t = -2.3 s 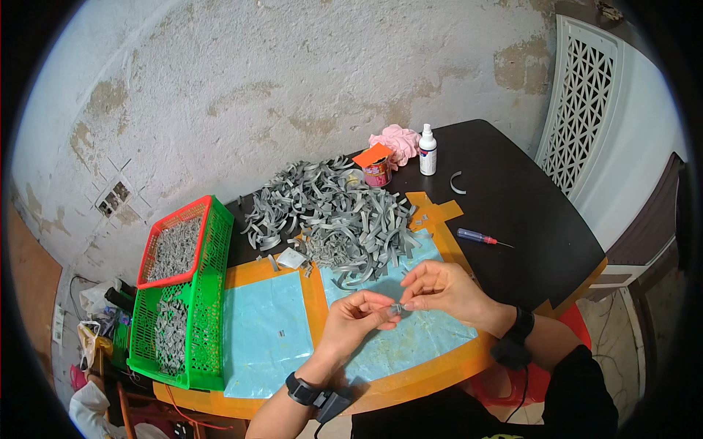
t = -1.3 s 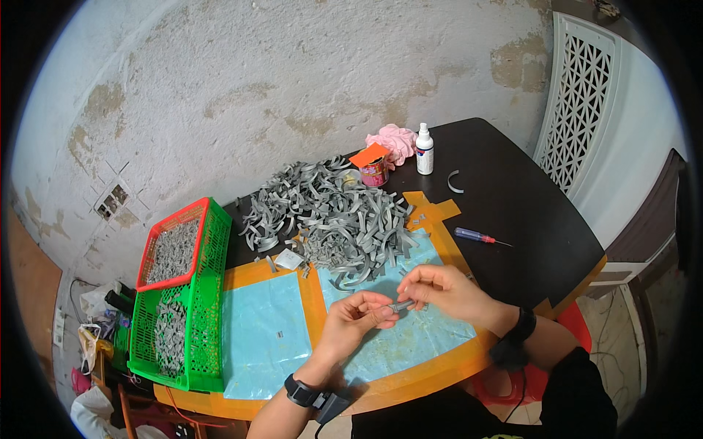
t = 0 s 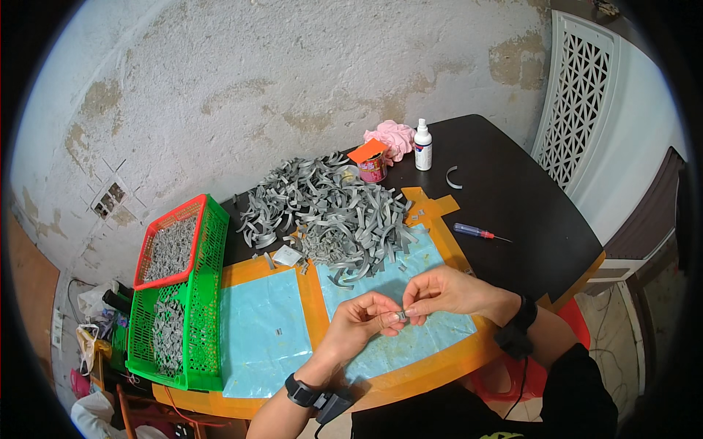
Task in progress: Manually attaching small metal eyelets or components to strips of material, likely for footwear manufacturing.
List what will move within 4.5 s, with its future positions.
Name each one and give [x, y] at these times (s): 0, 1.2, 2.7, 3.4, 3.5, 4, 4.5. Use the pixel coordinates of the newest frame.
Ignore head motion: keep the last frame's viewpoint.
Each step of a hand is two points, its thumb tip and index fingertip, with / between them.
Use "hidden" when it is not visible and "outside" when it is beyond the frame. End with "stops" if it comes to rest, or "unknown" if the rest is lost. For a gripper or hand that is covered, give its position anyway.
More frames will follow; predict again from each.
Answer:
left hand: [398, 314]/[399, 311] [386, 307]/[387, 304] [398, 320]/[398, 305] stops

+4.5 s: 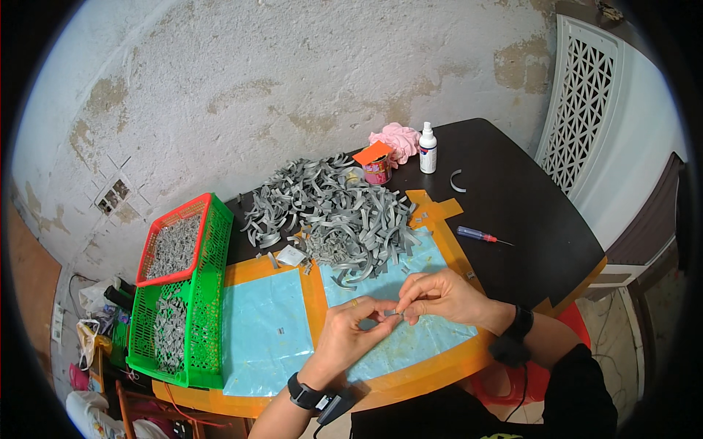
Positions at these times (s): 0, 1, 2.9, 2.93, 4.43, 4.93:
right hand: [410, 313]/[400, 310] [413, 309]/[412, 286] [411, 308]/[414, 293] [412, 307]/[414, 292] [412, 312]/[412, 298] [411, 307]/[412, 289]

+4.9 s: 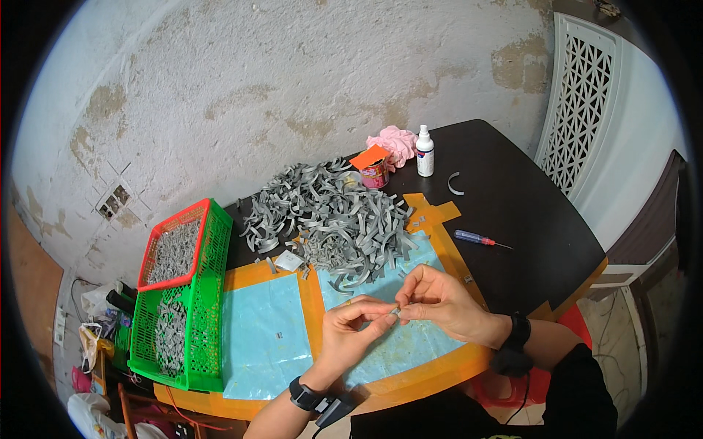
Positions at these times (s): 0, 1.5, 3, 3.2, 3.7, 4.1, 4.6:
grey strip with metal buckle: [397, 312] [397, 325] stops
left hand: [394, 322]/[396, 309] [400, 331]/[399, 317] [389, 325]/[391, 317] [388, 330]/[393, 319] [391, 326]/[395, 319] [392, 330]/[397, 324] [390, 326]/[391, 320]
right hand: [408, 311]/[409, 294] [409, 324]/[411, 308] [410, 320]/[417, 295] [409, 324]/[415, 300] unknown

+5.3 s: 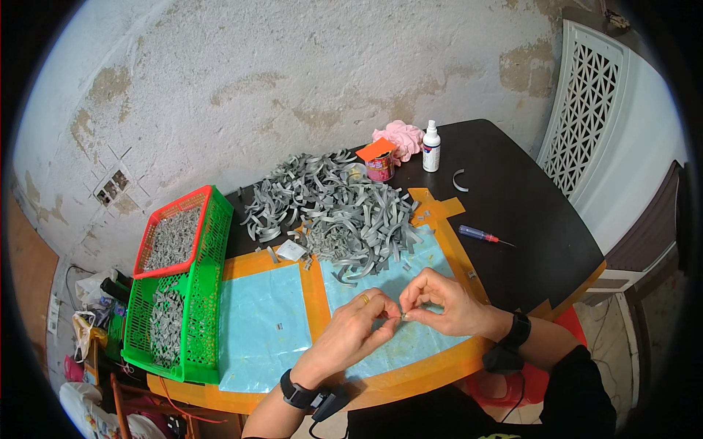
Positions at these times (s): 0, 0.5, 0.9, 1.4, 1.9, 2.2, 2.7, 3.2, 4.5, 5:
grey strip with metal buckle: [403, 317] [401, 306] [401, 304] [400, 303] [397, 307] [399, 307] [403, 319] [407, 317] hidden hidden
left hand: [395, 324]/[393, 314] [394, 309]/[392, 307] [395, 308]/[394, 306] [403, 313]/[394, 301] [394, 308]/[392, 308] [395, 307]/[392, 306] [402, 320]/[401, 320] [401, 312]/[402, 318] unknown
right hand: [410, 316]/[413, 300] [410, 310]/[408, 299] [412, 308]/[413, 298] [413, 305]/[412, 295] [407, 311]/[403, 302] [404, 316]/[403, 303] [411, 326]/[411, 316] [403, 325]/[410, 310] [419, 262]/[397, 256] [417, 261]/[400, 255]

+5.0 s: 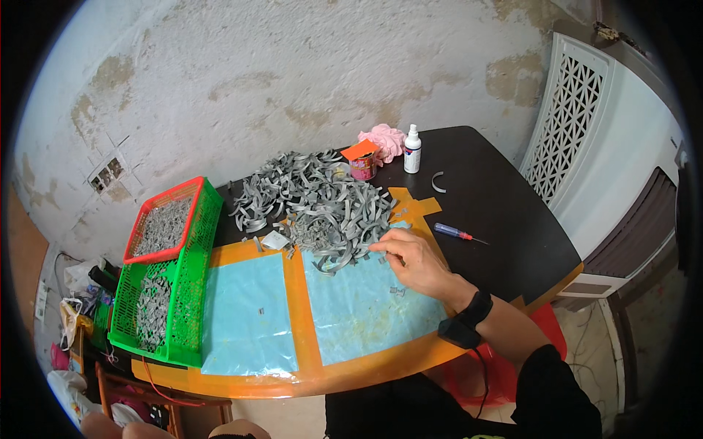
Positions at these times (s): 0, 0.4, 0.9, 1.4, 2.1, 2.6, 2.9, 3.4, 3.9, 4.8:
grey strip: hidden [376, 247] [388, 247] [381, 263] [381, 263] [382, 267] [383, 263] [388, 242] [395, 248] [384, 260]
small metal buckle: [394, 290] [394, 290] [399, 292] [389, 282] [374, 267] [377, 269] [374, 266] hidden hidden [380, 270]
right hand: [393, 254]/[377, 247] [392, 247]/[379, 241] [399, 242]/[395, 237] [391, 263]/[385, 251] [391, 264]/[384, 258] [388, 269]/[384, 265] [390, 266]/[387, 264] [395, 249]/[394, 237] [391, 253]/[393, 233] [394, 262]/[388, 244]

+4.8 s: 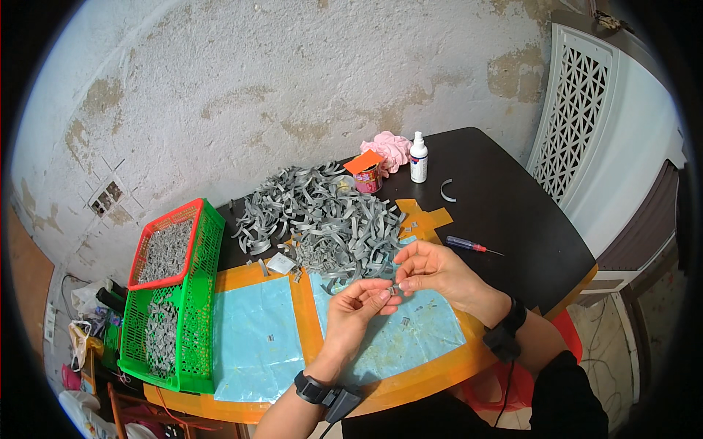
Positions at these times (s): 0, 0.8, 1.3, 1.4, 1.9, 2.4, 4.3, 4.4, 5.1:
grey strip: [395, 281] [394, 286] [394, 286] [393, 287] [395, 289] [401, 289] [397, 302] stops
small metal buckle: [392, 291] [393, 290] [388, 287] [391, 289] [393, 291] [394, 299] stops
left hand: [388, 293]/[390, 281] [388, 296]/[387, 286] [383, 294]/[375, 281] [387, 296]/[379, 284] [394, 302]/[385, 288] [396, 305]/[390, 287] [396, 303]/[397, 297] stops
right hand: [406, 284]/[399, 263] [406, 285]/[397, 263] [406, 286]/[397, 264] [405, 287]/[396, 264] [406, 287]/[397, 265] [406, 298]/[395, 269] [410, 299]/[407, 295] [408, 298]/[404, 289] [407, 294]/[400, 275]

